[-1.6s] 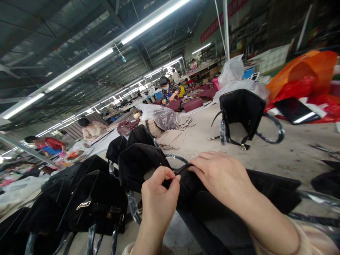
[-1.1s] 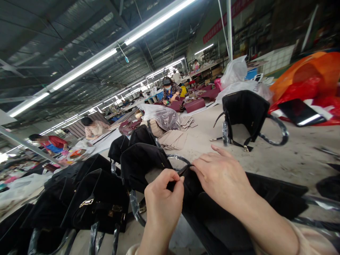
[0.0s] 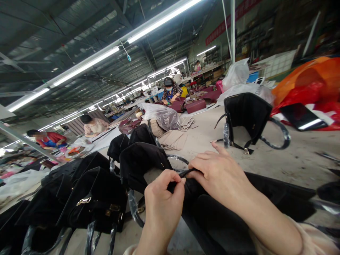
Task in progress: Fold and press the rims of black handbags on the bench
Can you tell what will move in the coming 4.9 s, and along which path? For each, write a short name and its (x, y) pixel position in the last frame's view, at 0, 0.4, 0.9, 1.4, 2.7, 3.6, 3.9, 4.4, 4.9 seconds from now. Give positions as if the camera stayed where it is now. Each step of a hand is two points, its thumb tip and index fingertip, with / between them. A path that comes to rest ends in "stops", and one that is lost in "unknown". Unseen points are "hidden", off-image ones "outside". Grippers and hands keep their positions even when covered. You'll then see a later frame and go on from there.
left hand: (179, 179)/(180, 185) (178, 180)/(179, 185) (178, 180)/(179, 182) (178, 180)/(179, 175) (176, 186)/(177, 197) (177, 187)/(180, 195) (178, 187)/(181, 194) (178, 188)/(180, 195) (174, 186)/(175, 199)
right hand: (191, 172)/(194, 174) (191, 172)/(192, 174) (189, 171)/(188, 175) (188, 170)/(190, 176) (186, 174)/(180, 167) (192, 171)/(190, 178) (190, 174)/(184, 177) (191, 173)/(188, 182) (184, 174)/(184, 178)

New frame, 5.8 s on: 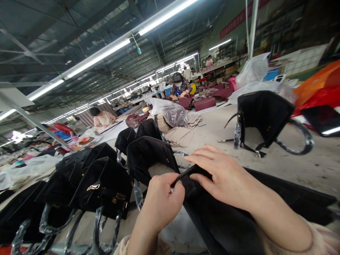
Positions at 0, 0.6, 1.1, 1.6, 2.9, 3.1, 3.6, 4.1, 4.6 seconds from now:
black handbag with plastic-wrapped handles: (226, 211) (225, 212) (226, 214) (225, 207) (231, 215) (238, 218) (238, 216) (239, 214) (230, 210)
left hand: (178, 182)/(177, 195) (179, 181)/(179, 195) (180, 178)/(168, 191) (179, 176)/(171, 191) (187, 173)/(176, 183) (193, 174)/(175, 188) (199, 161)/(189, 174) (187, 176)/(179, 188) (181, 180)/(171, 194)
right hand: (196, 175)/(185, 162) (192, 169)/(184, 165) (191, 169)/(181, 155) (211, 169)/(206, 159) (235, 175)/(229, 170) (254, 179)/(252, 176) (260, 182)/(256, 182) (262, 182)/(258, 182) (294, 212)/(257, 171)

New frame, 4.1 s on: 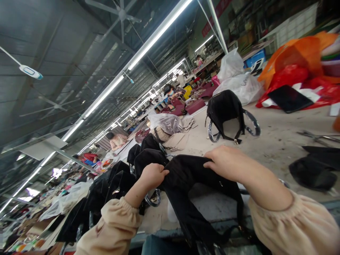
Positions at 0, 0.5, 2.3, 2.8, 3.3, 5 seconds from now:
black handbag with plastic-wrapped handles: (198, 188) (191, 185) hidden (187, 239) (207, 219) (191, 185)
right hand: (207, 164)/(209, 165) (214, 176)/(207, 158) unknown

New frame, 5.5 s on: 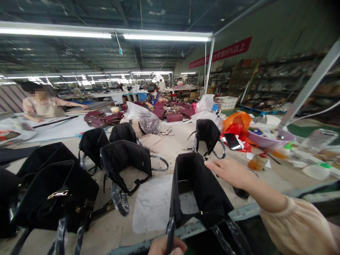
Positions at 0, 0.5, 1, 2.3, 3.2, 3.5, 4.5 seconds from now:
black handbag with plastic-wrapped handles: (197, 190) (197, 190) (202, 191) (201, 194) (204, 196) (203, 195) (199, 198)
right hand: (206, 162)/(210, 171) (186, 155)/(189, 157) (236, 193)/(224, 189) (211, 222)/(197, 195) (209, 211)/(195, 193) (221, 248)/(200, 222) (204, 203)/(188, 189)

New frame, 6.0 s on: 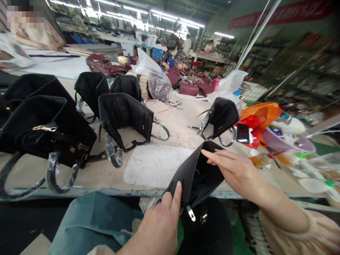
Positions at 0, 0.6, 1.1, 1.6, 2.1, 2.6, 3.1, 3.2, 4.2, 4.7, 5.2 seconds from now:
black handbag with plastic-wrapped handles: (197, 177) (203, 181) (201, 178) (201, 177) (203, 176) (205, 179) (205, 179) (207, 180) (206, 178) (207, 180) (206, 184)
left hand: (168, 217)/(179, 184) (168, 229)/(184, 189) (169, 229)/(183, 190) (169, 226)/(182, 190) (171, 222)/(182, 188) (172, 217)/(181, 190) (171, 221)/(181, 192) (172, 218)/(181, 191) (171, 217)/(182, 193) (171, 219)/(181, 193) (167, 223)/(183, 192)
right hand: (222, 163)/(203, 152) (213, 216)/(201, 194) (208, 200)/(199, 180) (204, 211)/(192, 191) (199, 238)/(186, 213) (204, 234)/(204, 185) outside/(199, 201) (211, 223)/(213, 171) outside/(190, 224) (213, 235)/(221, 188) outside/(210, 253)

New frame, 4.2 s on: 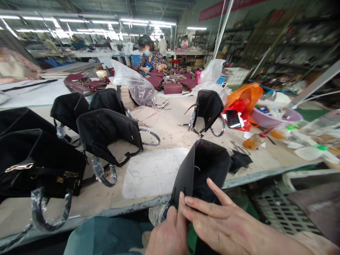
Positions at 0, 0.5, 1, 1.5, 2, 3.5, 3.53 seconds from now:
black handbag with plastic-wrapped handles: (200, 176) (201, 177) (203, 180) (215, 192) (221, 200) (235, 214) (235, 214)
left hand: (175, 223)/(182, 196) (176, 225)/(181, 196) (172, 231)/(181, 195) (183, 239)/(200, 206) (194, 245)/(215, 217) outside/(237, 243) outside/(237, 243)
right hand: outside/(182, 233) (213, 235)/(206, 187) outside (252, 234)/(253, 201) outside/(270, 215) outside outside

